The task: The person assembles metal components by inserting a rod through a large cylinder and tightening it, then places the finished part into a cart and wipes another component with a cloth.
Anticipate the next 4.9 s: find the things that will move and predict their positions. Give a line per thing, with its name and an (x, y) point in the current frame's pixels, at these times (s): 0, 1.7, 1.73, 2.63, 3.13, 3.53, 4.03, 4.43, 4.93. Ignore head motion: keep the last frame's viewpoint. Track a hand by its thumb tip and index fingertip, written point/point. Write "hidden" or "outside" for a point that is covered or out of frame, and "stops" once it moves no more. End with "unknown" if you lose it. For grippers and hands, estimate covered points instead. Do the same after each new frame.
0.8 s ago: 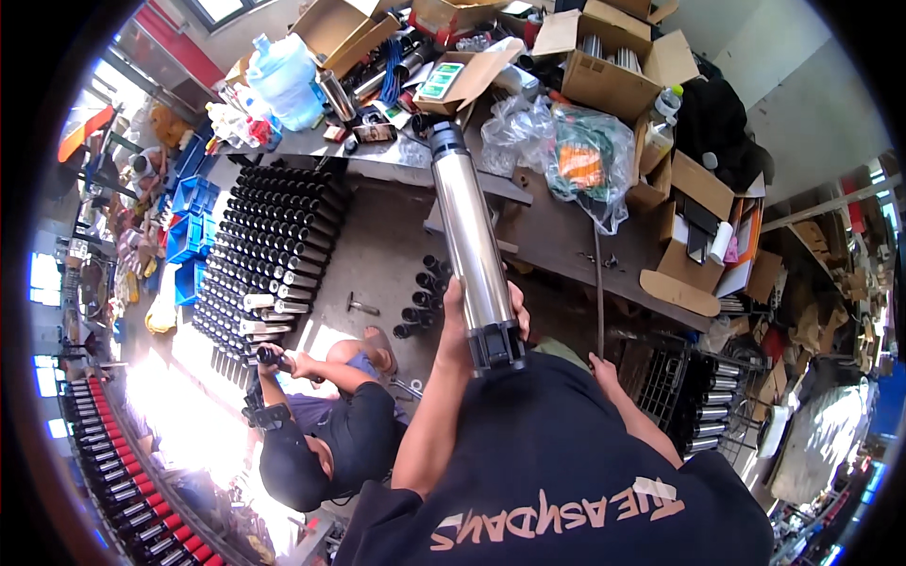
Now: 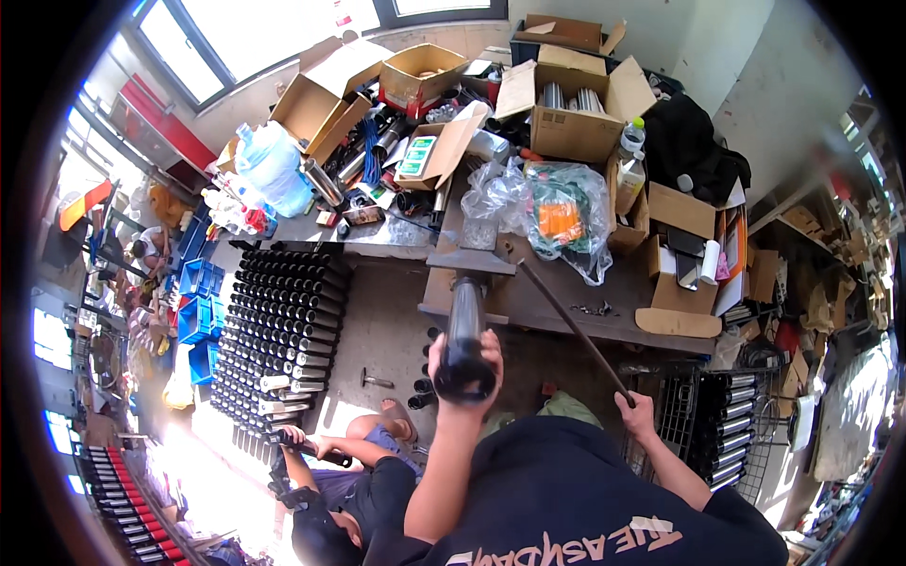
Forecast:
steel cylinder with black end caps: (466, 333) (454, 292) (454, 292) (405, 283) (444, 333) (415, 342) (411, 355) (414, 334) (445, 299)
long thin metal rod: (575, 330) (611, 352) (603, 350) (584, 298) stops
clear plastic bag with orange and green contents: (566, 216) (566, 216) (566, 216) (566, 216) (566, 216) (566, 216) (581, 162) (570, 196) (565, 164)
left hand: (441, 331)/(477, 326) (418, 336)/(478, 291) (420, 339)/(484, 286) (425, 341)/(415, 315) (473, 378)/(480, 367) (445, 395)/(447, 386) (438, 400)/(440, 399) (460, 393)/(464, 397) (485, 339)/(475, 338)
right hand: (618, 395)/(627, 408) (613, 403)/(616, 419) (607, 406)/(609, 423) (582, 354)/(592, 357) (606, 388)/(619, 387) (587, 383)/(598, 380) (512, 197)/(522, 171) (516, 249)/(512, 230) (579, 195)/(584, 194)

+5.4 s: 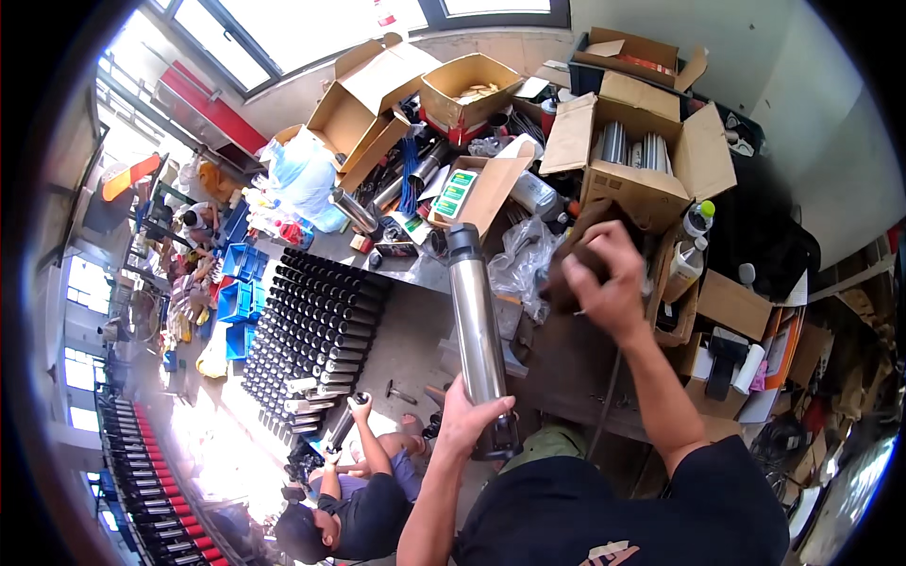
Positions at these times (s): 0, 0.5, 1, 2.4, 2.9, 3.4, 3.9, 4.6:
steel cylinder with black end caps: (478, 337) (507, 345) (450, 369) (426, 425) (412, 429) (553, 495) (678, 559) (682, 554)
dark brown cloth: (580, 255) (546, 294) (584, 323) (429, 338) (563, 223) hidden hidden hidden
left hand: (509, 398)/(494, 376) (524, 411)/(506, 390) (478, 446)/(478, 414) (444, 468)/(433, 432) (401, 500)/(408, 471) (488, 543)/(517, 512) outside (515, 479)/(511, 480)
right hand: (567, 272)/(581, 262) (487, 235)/(496, 234) (626, 273)/(610, 279) (406, 403)/(418, 391) (557, 191)/(562, 202) (637, 503)/(630, 480) (675, 560)/(666, 549) (678, 550)/(668, 549)

